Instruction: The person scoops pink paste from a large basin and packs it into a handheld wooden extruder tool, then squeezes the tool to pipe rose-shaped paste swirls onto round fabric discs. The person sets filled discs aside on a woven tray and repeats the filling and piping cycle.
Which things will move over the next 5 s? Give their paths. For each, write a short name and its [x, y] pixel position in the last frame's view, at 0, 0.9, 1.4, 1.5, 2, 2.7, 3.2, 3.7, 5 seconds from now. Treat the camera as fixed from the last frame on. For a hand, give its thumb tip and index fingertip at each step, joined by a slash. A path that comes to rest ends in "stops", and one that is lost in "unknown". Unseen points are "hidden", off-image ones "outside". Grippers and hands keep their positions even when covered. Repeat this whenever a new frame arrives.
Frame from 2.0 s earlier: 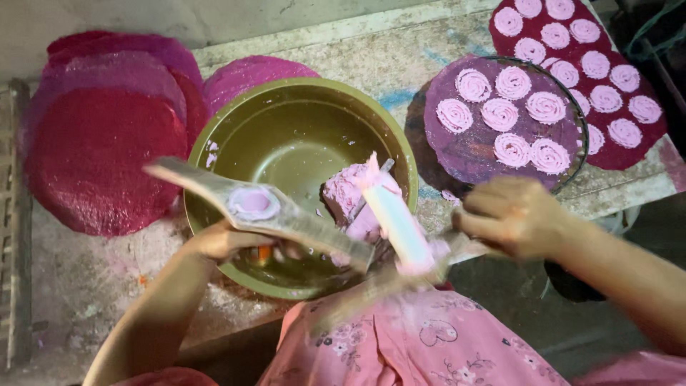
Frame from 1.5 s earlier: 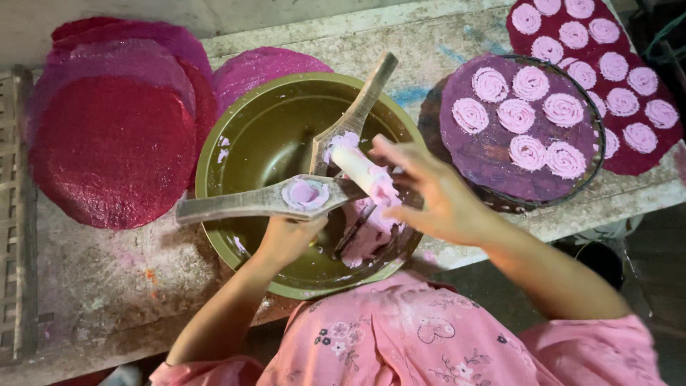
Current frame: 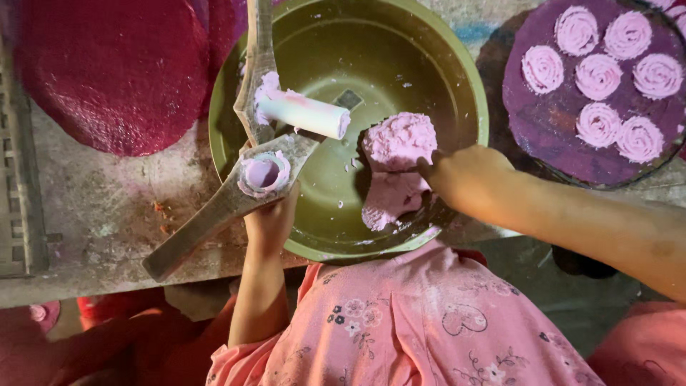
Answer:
wooden paste extruder press: [263, 150] [330, 159] [331, 145] [350, 151] [323, 133] [334, 148] [301, 123] [287, 95] outside
thin metal knife: [413, 166] [451, 185] [430, 174] [415, 168] [420, 147] [407, 171] [386, 146] [358, 162] [401, 174]
left hand: [293, 181]/[278, 163] [348, 186]/[347, 142] [357, 171]/[356, 131] [361, 170]/[354, 121] [349, 157]/[349, 146] [355, 174]/[352, 143] [338, 142]/[325, 109] [306, 114]/[270, 74] outside
right hand: [438, 186]/[425, 172] [511, 199]/[486, 183] [533, 212]/[496, 176] [515, 203]/[490, 171] [560, 185]/[516, 150] [478, 196]/[439, 169] [467, 186]/[441, 160] [412, 203]/[396, 177] outside

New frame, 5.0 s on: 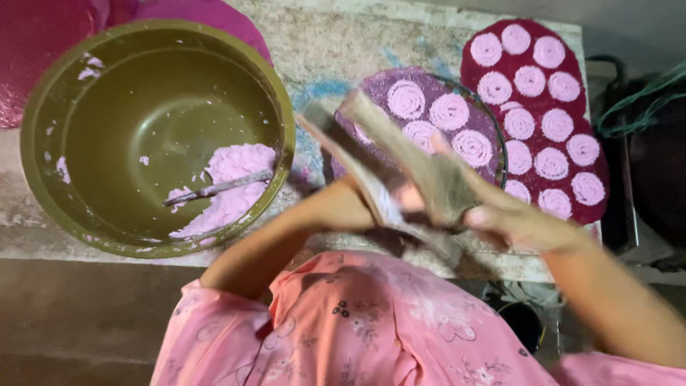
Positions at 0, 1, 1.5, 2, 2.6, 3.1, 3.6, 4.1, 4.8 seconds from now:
wooden paste extruder press: [407, 180] [390, 138] [390, 132] [389, 131] [381, 132] [419, 109] [422, 104] [473, 120] [369, 189]
left hand: [412, 214]/[422, 185] [311, 74]/[330, 73] [299, 64]/[321, 62] [298, 63]/[319, 63] [289, 59]/[312, 62] [341, 30]/[376, 28] [384, 133]/[381, 115] [350, 158]/[351, 154] [319, 205]/[323, 171]
right hand: [462, 216]/[436, 158] [448, 156]/[438, 192] [449, 152]/[438, 189] [444, 152]/[436, 190] [436, 152]/[428, 190] [470, 141]/[463, 171] [462, 136]/[449, 152] [508, 171]/[468, 160] [404, 257]/[389, 229]

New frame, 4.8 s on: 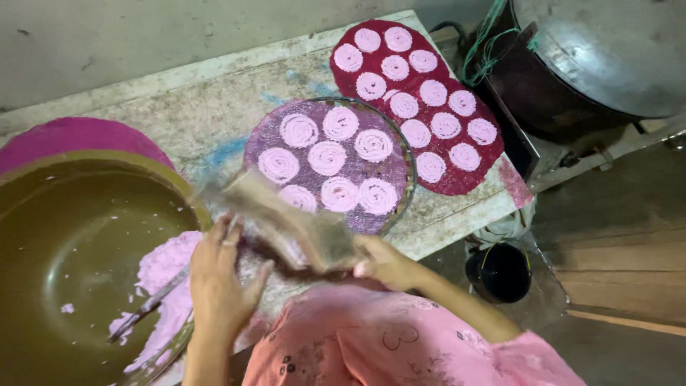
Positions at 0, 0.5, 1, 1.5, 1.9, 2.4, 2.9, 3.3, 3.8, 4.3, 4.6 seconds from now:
wooden paste extruder press: [295, 227] outside outside outside hidden hidden hidden hidden hidden hidden outside
purple mesh disc with pink swirls: [327, 164] [327, 164] [326, 171] [329, 168] [323, 171] [318, 173] [432, 155] [454, 174] [455, 168] stops
left hand: [256, 265]/[244, 233] outside outside outside [272, 169]/[253, 146] [271, 154]/[272, 139] [406, 108]/[414, 88] [439, 120]/[454, 102] [365, 146]/[365, 124] [281, 188]/[235, 173] [275, 208]/[247, 186]
right hand: [351, 272]/[333, 251] [355, 192]/[362, 173] [385, 177]/[395, 167] [390, 165]/[401, 161] [397, 159]/[402, 148] [407, 141]/[407, 140] [538, 138]/[536, 136] [539, 181]/[543, 180] [480, 201]/[478, 193] [411, 136]/[389, 132] [383, 145]/[361, 148]

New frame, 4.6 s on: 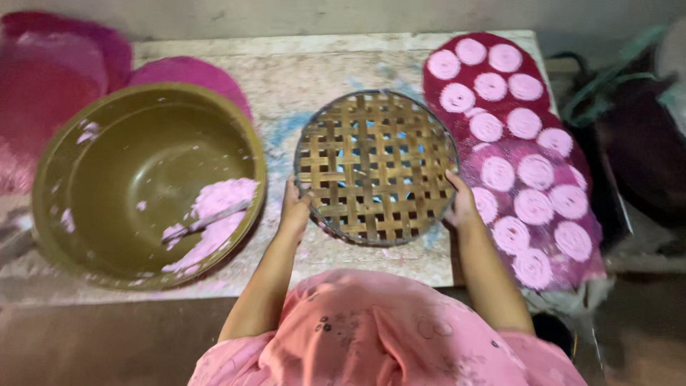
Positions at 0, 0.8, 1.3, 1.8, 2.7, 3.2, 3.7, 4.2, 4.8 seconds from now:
round woven bamboo tray: [376, 167] [366, 178] stops
bunch of red and magenta mesh discs: [41, 113] [41, 113] [16, 100] [36, 95] [35, 90] [25, 92] outside [293, 24] [380, 197]
left hand: [319, 182]/[302, 154] outside [7, 111]/outside [69, 106]/[28, 70] [58, 116]/[47, 89] [27, 123]/[26, 99] outside [220, 88]/[208, 49] [288, 223]/[280, 193]
right hand: [442, 156]/[419, 153] [390, 206]/[401, 193] [327, 230]/[332, 223] [286, 212]/[291, 205] [304, 229]/[304, 223] [301, 224]/[300, 219] [320, 220]/[318, 213] [382, 146]/[348, 135] [442, 185]/[453, 166]

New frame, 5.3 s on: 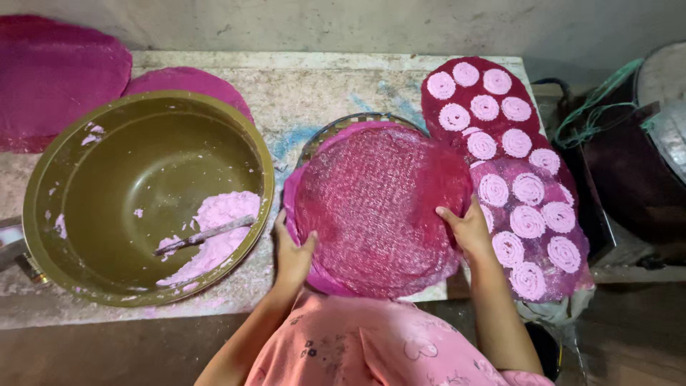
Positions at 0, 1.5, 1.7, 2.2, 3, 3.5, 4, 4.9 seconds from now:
wooden paste extruder press: [13, 247] outside [1, 239] outside [33, 193] [67, 188] [58, 223] [376, 176]
large olive-green basin: [148, 198] [148, 198] [148, 198] [189, 181] [154, 176] [136, 190] [133, 184] [133, 184]
bunch of red and magenta mesh discs: [381, 209] [403, 181] [403, 181] [403, 181] [403, 181] [403, 181] [392, 179] [365, 186]
left hand: [315, 230]/[284, 203] [39, 253]/outside [2, 240]/outside outside [25, 221]/outside [91, 187]/[38, 179] [85, 211]/[47, 205] [349, 202]/[348, 171]
right hand: [437, 204]/[449, 182] [279, 188]/[275, 170] [316, 194]/[316, 181] [301, 184]/[319, 139] [265, 185]/[267, 175] [241, 233]/[247, 236] [444, 167]/[474, 161] [426, 220]/[389, 217]

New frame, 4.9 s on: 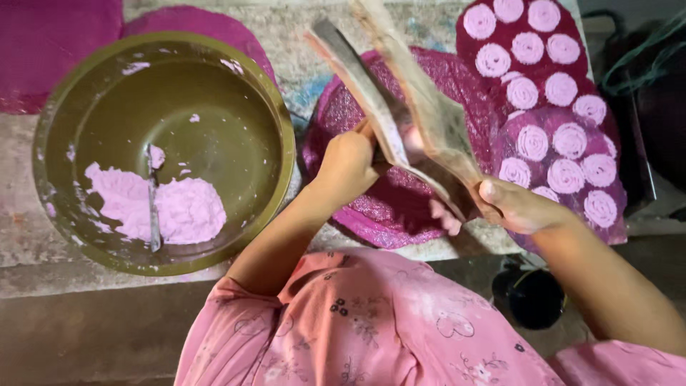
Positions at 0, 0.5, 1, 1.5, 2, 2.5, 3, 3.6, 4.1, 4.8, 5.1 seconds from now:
wooden paste extruder press: [418, 134] [421, 173] [406, 166] [417, 159] [422, 165] [414, 177] [385, 165] [441, 145] [440, 124] [544, 153] [569, 171]
left hand: [389, 164]/[389, 130] [320, 100]/[354, 105] [308, 105]/[332, 116] [305, 96]/[336, 105] [307, 98]/[343, 105] [308, 107]/[339, 117] [284, 94]/[316, 106] [351, 60]/[385, 77] [403, 154]/[409, 134] [359, 197]/[362, 192] [349, 209]/[361, 194]
right hand: [486, 187]/[433, 180] [478, 192]/[451, 222] [451, 176]/[462, 218] [472, 172]/[486, 217] [479, 177]/[489, 219] [472, 186]/[469, 218] [438, 180]/[446, 216] [495, 172]/[494, 205] [483, 154]/[481, 182] [559, 220]/[502, 209] [577, 237]/[518, 226]

